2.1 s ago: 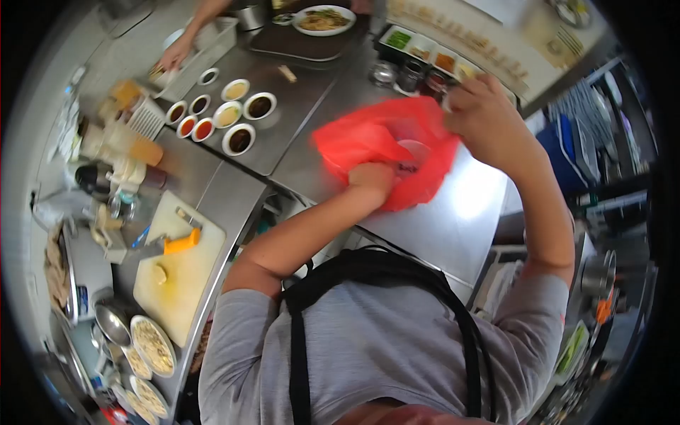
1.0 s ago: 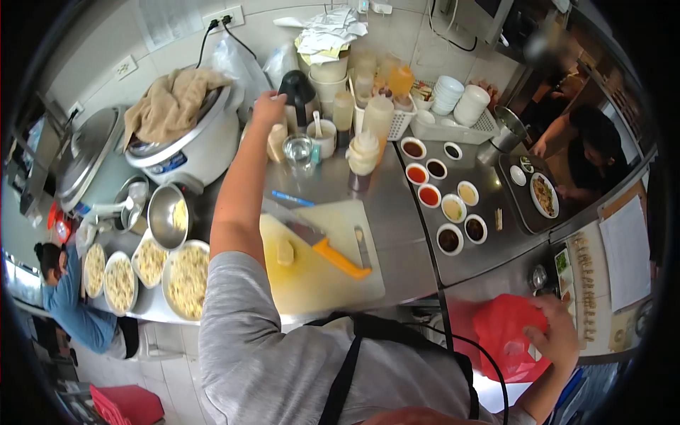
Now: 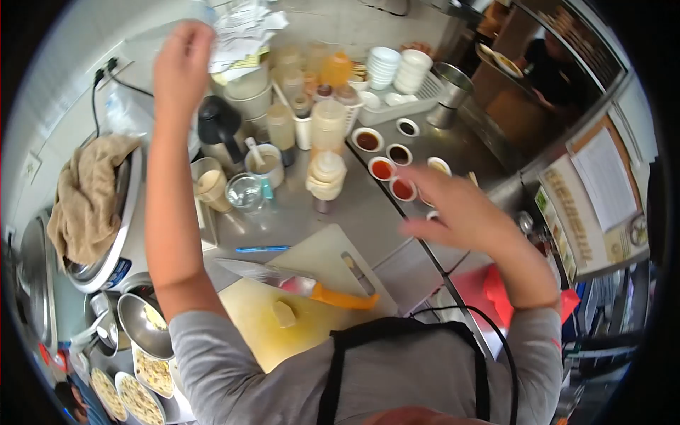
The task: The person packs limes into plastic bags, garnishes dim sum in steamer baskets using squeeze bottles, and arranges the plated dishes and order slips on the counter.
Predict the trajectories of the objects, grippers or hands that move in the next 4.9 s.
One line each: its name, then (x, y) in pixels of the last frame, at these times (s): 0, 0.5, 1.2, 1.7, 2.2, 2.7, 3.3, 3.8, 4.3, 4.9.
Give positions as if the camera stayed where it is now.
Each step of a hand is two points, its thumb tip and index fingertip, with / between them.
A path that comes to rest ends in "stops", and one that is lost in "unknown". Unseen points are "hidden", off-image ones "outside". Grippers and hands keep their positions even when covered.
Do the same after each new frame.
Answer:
clear plastic bag: (170, 37) (348, 142) (237, 200) (297, 199) (389, 186) (379, 199) (380, 194) (379, 198) (358, 187) (335, 230)
steel pot of limes: (450, 86) (450, 86) (452, 84) (461, 112) (475, 129) (473, 130) (473, 129) (473, 129) (477, 126) (480, 127)
handful of small green limes: hidden hidden hidden hidden hidden hidden hidden hidden (486, 103) (402, 215)
left hand: (210, 34)/(208, 33) (275, 153)/(332, 150) (210, 219)/(200, 204) (286, 222)/(272, 213) (419, 186)/(418, 185) (412, 197)/(411, 199) (413, 192)/(411, 195) (409, 192)/(407, 195) (397, 189)/(387, 182) (403, 225)/(396, 216)
right hand: (409, 230)/(401, 170) (400, 133)/(394, 133) (458, 90)/(458, 80) (474, 108)/(471, 110) (473, 126)/(475, 128) (471, 130)/(472, 131) (472, 126)/(469, 128) (468, 127)/(469, 131) (481, 106)/(480, 100) (400, 200)/(387, 198)

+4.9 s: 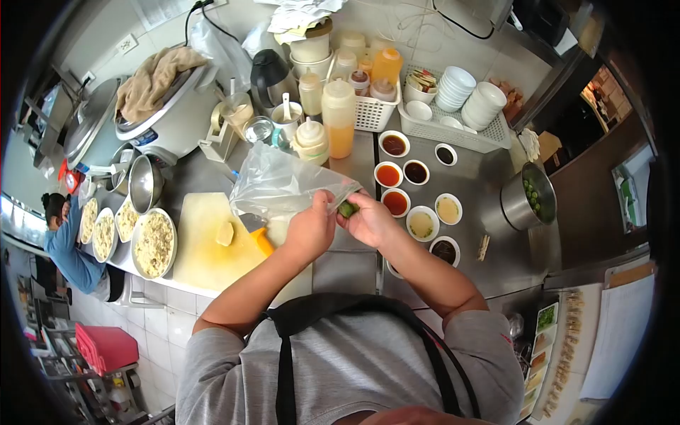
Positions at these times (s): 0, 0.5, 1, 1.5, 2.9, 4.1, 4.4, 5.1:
clear plastic bag: (285, 186) (325, 186) (326, 193) (326, 193) (326, 193) (326, 193) (310, 192) (348, 216)
handful of small green limes: (346, 209) (318, 194) hidden hidden hidden hidden hidden hidden
small lidded sauce cup: hidden hidden hidden hidden hidden (339, 146) (305, 183) hidden
left hand: (331, 212)/(328, 199) (303, 169)/(302, 173) (305, 83)/(287, 73) (312, 74)/(309, 79) (317, 108)/(314, 101) (299, 166)/(289, 106) (300, 176)/(298, 171) (327, 256)/(326, 248)
right hand: (350, 193)/(342, 186) (338, 170)/(329, 162) (358, 135)/(358, 122) (346, 127)/(358, 108) (353, 134)/(362, 117) (338, 150)/(340, 126) (314, 198)/(308, 175) (328, 203)/(323, 179)

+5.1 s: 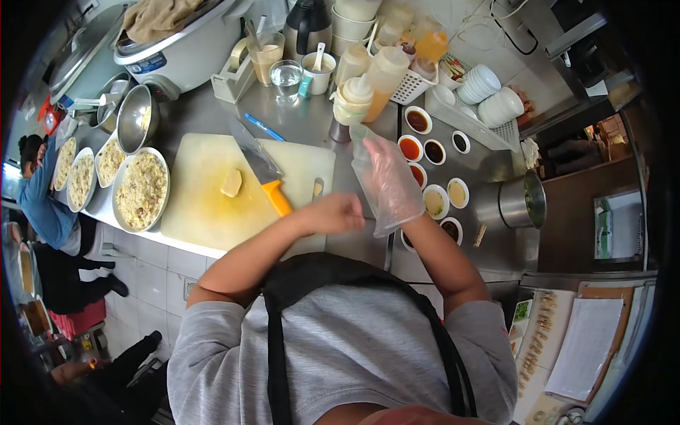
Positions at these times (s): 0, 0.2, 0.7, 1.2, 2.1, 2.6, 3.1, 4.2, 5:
clear plastic bag: (387, 183) (386, 187) (367, 181) (379, 198) (369, 178) (382, 157) (376, 155) (368, 178) (363, 177)
handful of small green limes: hidden hidden hidden hidden (360, 188) (384, 164) (386, 154) hidden hidden
small condiment packet: hidden hidden hidden hidden hidden hidden (454, 66) (374, 190) hidden
left hand: (358, 221)/(357, 212) (341, 152)/(338, 128) (337, 138)/(335, 134) (355, 141)/(357, 147) (392, 138)/(390, 133) (368, 127)/(363, 128) (356, 135)/(355, 135) (368, 132)/(363, 135) (369, 206)/(364, 146)
right hand: (370, 166)/(371, 141) (369, 173)/(368, 151) (346, 163)/(344, 140) (364, 188)/(366, 156) (352, 160)/(350, 158) (446, 90)/(440, 88) (452, 73)/(453, 74) (368, 159)/(367, 158) (362, 151)/(367, 145)

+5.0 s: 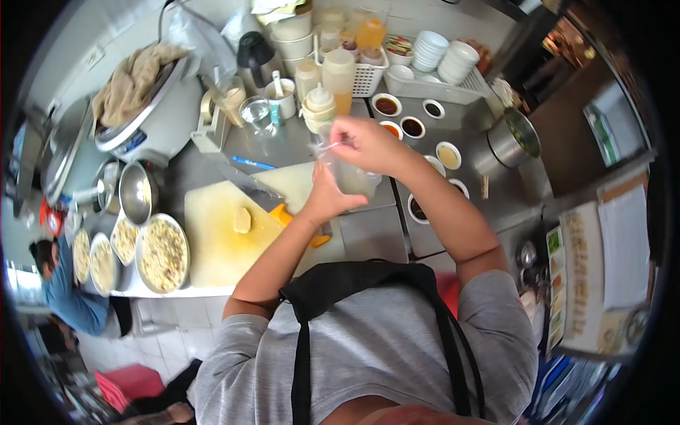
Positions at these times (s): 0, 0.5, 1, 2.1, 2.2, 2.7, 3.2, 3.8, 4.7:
red plastic bag: (448, 292) (448, 292) (448, 292) (448, 292) (448, 292) (448, 292) (448, 292) (448, 292) (517, 340)
clear plastic bag: (348, 170) (370, 177) (378, 282) (457, 295) (448, 305) (449, 343) (448, 383) (468, 387) (504, 330)
small condiment packet: hidden hidden hidden (445, 310) (439, 317) (441, 351) (448, 383) hidden hidden
left hand: (363, 194)/(340, 144) (383, 212)/(392, 186) (413, 272)/(418, 266) (461, 301)/(473, 283) (458, 305)/(470, 289) (462, 332)/(465, 332) (466, 365)/(478, 352) (479, 388)/(491, 385) (525, 308)/(531, 309)
right hand: (336, 148)/(338, 141) (353, 203)/(383, 179) (431, 310)/(449, 294) (472, 287)/(466, 283) (474, 296)/(464, 291) (461, 342)/(471, 343) (469, 377)/(473, 372) (447, 411)/(466, 384) (496, 345)/(509, 333)

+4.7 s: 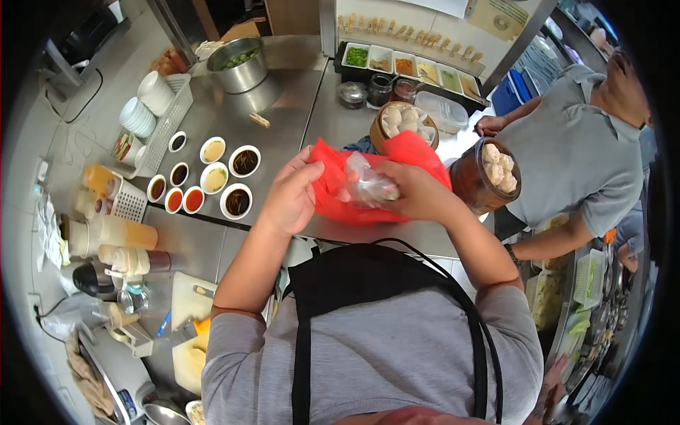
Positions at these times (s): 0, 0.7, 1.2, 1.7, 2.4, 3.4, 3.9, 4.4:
red plastic bag: (377, 178) (349, 179) (362, 174) (367, 171) (351, 168) (284, 58) stops
clear plastic bag: (368, 184) (341, 187) (342, 178) hidden hidden hidden hidden hidden
steel pot of limes: (238, 66) (238, 66) (238, 66) (238, 66) (238, 66) (234, 63) (204, 69) (208, 53)
left hand: (321, 165)/(335, 151) (284, 182)/(313, 145) (277, 170)/(307, 131) (277, 165)/(301, 132) (362, 102)/(355, 93) (248, 58)/(236, 49) (209, 61)/(206, 62) (222, 41)/(205, 38)
right hand: (382, 201)/(377, 176) (340, 200)/(341, 177) (362, 187)/(365, 177) (464, 155)/(467, 142) (393, 182)/(403, 136) (301, 88)/(304, 65) (301, 85)/(302, 64) (309, 91)/(316, 60)

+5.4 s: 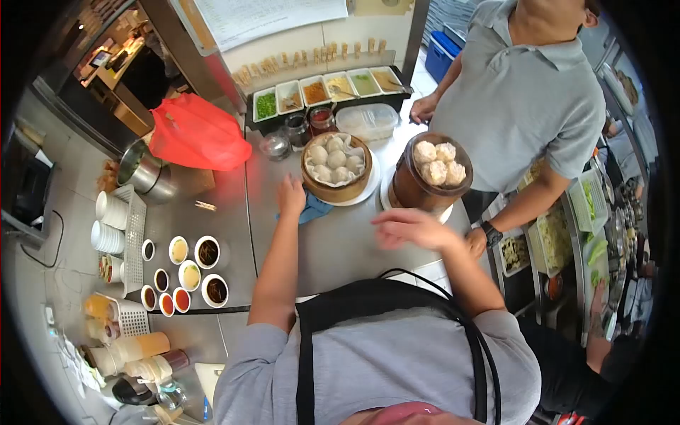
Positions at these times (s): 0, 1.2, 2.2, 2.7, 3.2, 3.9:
blue cloth: (311, 207) (301, 279) (323, 206) (326, 228) (331, 203) (337, 180)
bamboo steamer of white dumplings on a plate: (337, 166) (337, 166) (276, 208) (285, 202) (278, 204) (284, 204)
left hand: (299, 179)/(289, 173) (245, 242)/(234, 238) (245, 221)/(248, 216) (252, 216)/(254, 214) (247, 220)/(252, 228) (214, 198)/(207, 200)
right hand: (389, 227)/(376, 224) (299, 260)/(300, 240) (319, 203)/(312, 192) (319, 214)/(322, 199) (327, 197)/(322, 183) (311, 192)/(313, 193)

